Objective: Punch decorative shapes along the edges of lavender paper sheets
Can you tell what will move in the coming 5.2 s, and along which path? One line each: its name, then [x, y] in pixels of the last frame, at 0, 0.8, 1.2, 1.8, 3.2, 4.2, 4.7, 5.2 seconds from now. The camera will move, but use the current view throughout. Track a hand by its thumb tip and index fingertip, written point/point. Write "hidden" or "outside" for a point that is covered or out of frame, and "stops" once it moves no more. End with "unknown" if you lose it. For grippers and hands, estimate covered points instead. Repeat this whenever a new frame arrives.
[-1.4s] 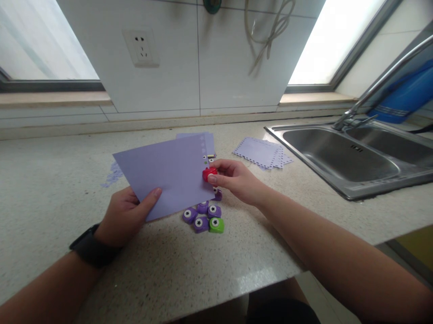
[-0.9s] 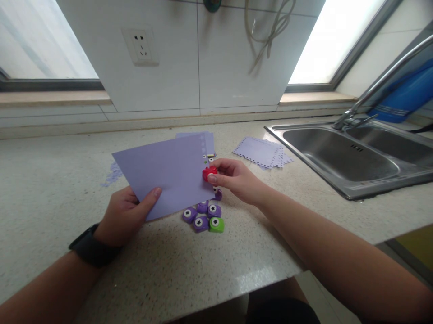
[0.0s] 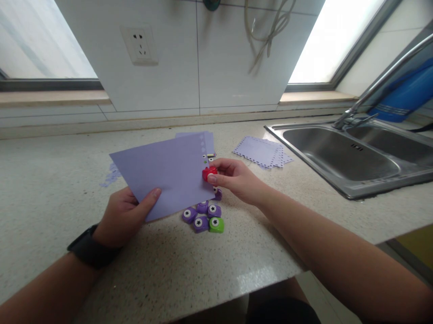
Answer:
lavender paper sheet: [168, 176] [168, 176] [168, 176] [168, 176] [167, 178] [169, 184] [170, 178] [169, 174]
red craft punch: [210, 174] [210, 174] [210, 173] [210, 174] [213, 177] [213, 181] [213, 178] [219, 162]
left hand: [159, 192]/[161, 192] [159, 192]/[160, 192] [159, 192]/[161, 191] [159, 192]/[161, 192] [160, 195]/[161, 195] [164, 195]/[164, 197] [165, 194]/[164, 191] [163, 185]/[164, 183]
right hand: [205, 179]/[206, 173] [206, 178]/[207, 173] [205, 178]/[207, 173] [206, 179]/[207, 173] [206, 189]/[214, 176] [205, 194]/[216, 180] [206, 190]/[215, 176] [217, 159]/[218, 164]

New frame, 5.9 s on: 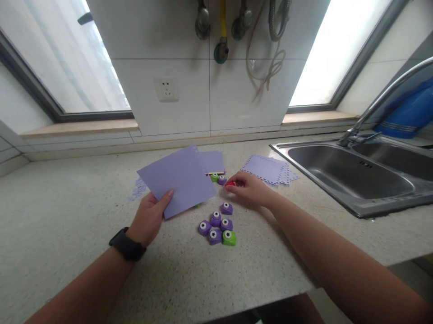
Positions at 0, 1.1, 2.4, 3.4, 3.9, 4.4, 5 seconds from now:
lavender paper sheet: [179, 180] [168, 175] [187, 192] [197, 193] [170, 175] [163, 172] [164, 171]
red craft punch: [232, 184] [228, 195] [231, 207] stops
left hand: [173, 191]/[175, 185] [170, 186]/[169, 183] [180, 195]/[181, 190] [182, 196]/[178, 184] [162, 186]/[155, 178] [157, 185]/[149, 178] [157, 185]/[150, 177]
right hand: [225, 188]/[227, 188] [226, 192]/[227, 198] [218, 188]/[211, 185] [227, 183]/[217, 177] [230, 178]/[225, 168] [229, 178]/[225, 170] [207, 194]/[192, 196]

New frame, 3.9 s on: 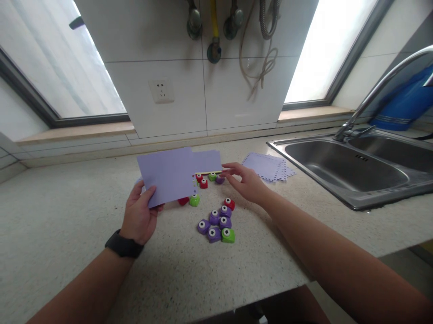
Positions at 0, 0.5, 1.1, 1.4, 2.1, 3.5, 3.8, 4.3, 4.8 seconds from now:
lavender paper sheet: [168, 176] [161, 173] [162, 172] [163, 173] [174, 181] [159, 180] [151, 182] [173, 191] [173, 191]
green craft punch: [194, 201] [194, 201] [194, 201] [200, 199] [211, 199] [220, 197] [219, 197] [221, 197] [221, 191]
left hand: [159, 187]/[152, 180] [154, 186]/[147, 180] [154, 186]/[147, 179] [154, 186]/[149, 179] [160, 186]/[155, 174] [154, 184]/[150, 180] [138, 180]/[138, 177] [171, 195]/[165, 185] [168, 189]/[168, 182]
right hand: [227, 176]/[222, 167] [226, 177]/[222, 169] [205, 193]/[190, 196] [204, 199]/[196, 201] [210, 198]/[211, 200] [220, 197]/[218, 194] [219, 198]/[222, 197] [221, 199]/[220, 193] [220, 187]/[223, 188]

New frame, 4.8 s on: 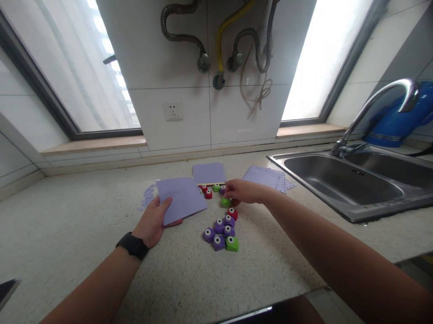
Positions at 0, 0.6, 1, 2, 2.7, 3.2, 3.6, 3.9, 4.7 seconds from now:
lavender paper sheet: [181, 200] [189, 202] [191, 197] [190, 200] [190, 207] [189, 206] [189, 203] [189, 203] [187, 196]
green craft punch: [225, 202] [222, 190] [226, 187] [226, 192] [227, 197] [226, 197] [223, 197] [223, 198] [220, 200]
left hand: [177, 198]/[176, 192] [184, 204]/[183, 195] [186, 204]/[183, 197] [183, 203]/[179, 202] [182, 205]/[179, 203] [182, 205]/[179, 205] [183, 205]/[180, 206] [182, 205]/[180, 203] [185, 207]/[183, 202]
right hand: [224, 197]/[227, 198] [223, 193]/[221, 189] [225, 191]/[223, 187] [224, 204]/[225, 188] [223, 210]/[224, 193] [222, 209]/[223, 193] [220, 208]/[218, 193] [220, 208]/[218, 192] [216, 209]/[216, 199]

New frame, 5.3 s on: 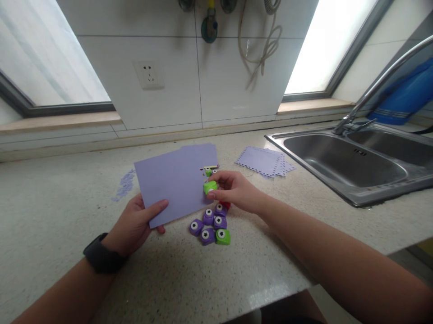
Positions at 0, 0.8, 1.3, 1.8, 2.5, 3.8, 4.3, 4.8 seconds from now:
lavender paper sheet: [173, 184] [171, 183] [169, 185] [168, 185] [168, 185] [167, 187] [169, 189] [167, 193]

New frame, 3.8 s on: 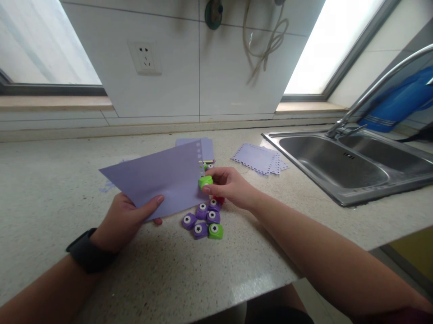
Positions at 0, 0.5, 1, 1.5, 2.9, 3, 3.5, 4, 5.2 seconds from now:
lavender paper sheet: [161, 179] [163, 182] [161, 185] [160, 183] [163, 174] [162, 173] [156, 168] stops
green craft punch: [206, 184] [206, 182] [207, 183] [207, 185] [216, 167] [216, 168] [213, 175] [212, 180] [209, 185]
left hand: [165, 199]/[161, 192] [168, 199]/[162, 191] [166, 198]/[161, 195] [168, 199]/[163, 194] [163, 190]/[162, 185] [163, 189]/[162, 183] [160, 184]/[158, 173] stops
right hand: [200, 193]/[200, 183] [200, 193]/[201, 184] [198, 198]/[207, 184] [199, 200]/[208, 185] [210, 169]/[209, 170] [210, 170]/[209, 170] [208, 178]/[209, 181] [206, 184]/[210, 189] [208, 181]/[212, 187]

